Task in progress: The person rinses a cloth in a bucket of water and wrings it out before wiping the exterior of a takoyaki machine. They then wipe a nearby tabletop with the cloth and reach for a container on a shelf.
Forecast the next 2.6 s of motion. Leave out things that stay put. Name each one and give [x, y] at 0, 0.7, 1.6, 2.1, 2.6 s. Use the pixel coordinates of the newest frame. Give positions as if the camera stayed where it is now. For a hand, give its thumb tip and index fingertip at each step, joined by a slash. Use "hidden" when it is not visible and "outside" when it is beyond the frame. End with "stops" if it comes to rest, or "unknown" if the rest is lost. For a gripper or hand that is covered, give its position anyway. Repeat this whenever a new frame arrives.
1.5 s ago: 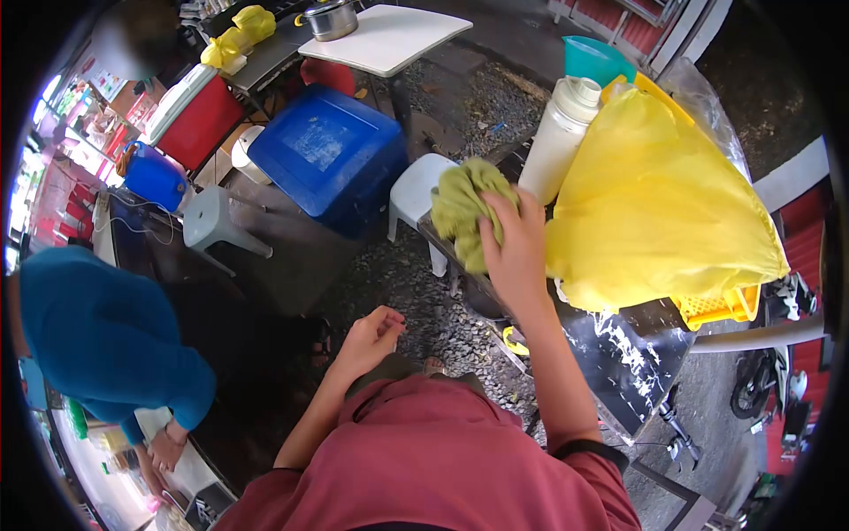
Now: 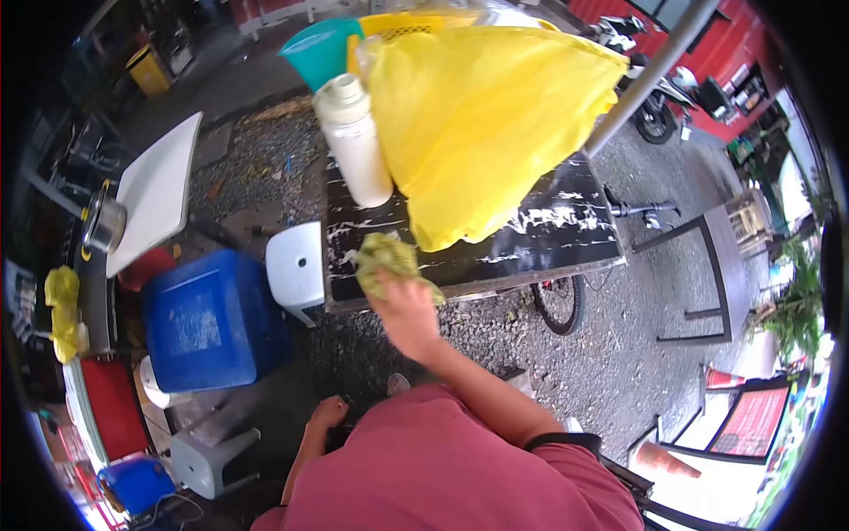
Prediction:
yellow-green cloth: [390, 267] [603, 216] [591, 219] [639, 218] hidden
left hand: [345, 408]/[342, 410] [357, 405]/[358, 409] [371, 412]/[368, 413] [372, 362]/[375, 364] [377, 424]/[378, 430]
right hand: [385, 305]/[373, 290] [578, 230]/[592, 207] [582, 241]/[577, 221] [633, 219]/[634, 207] [589, 220]/[558, 183]

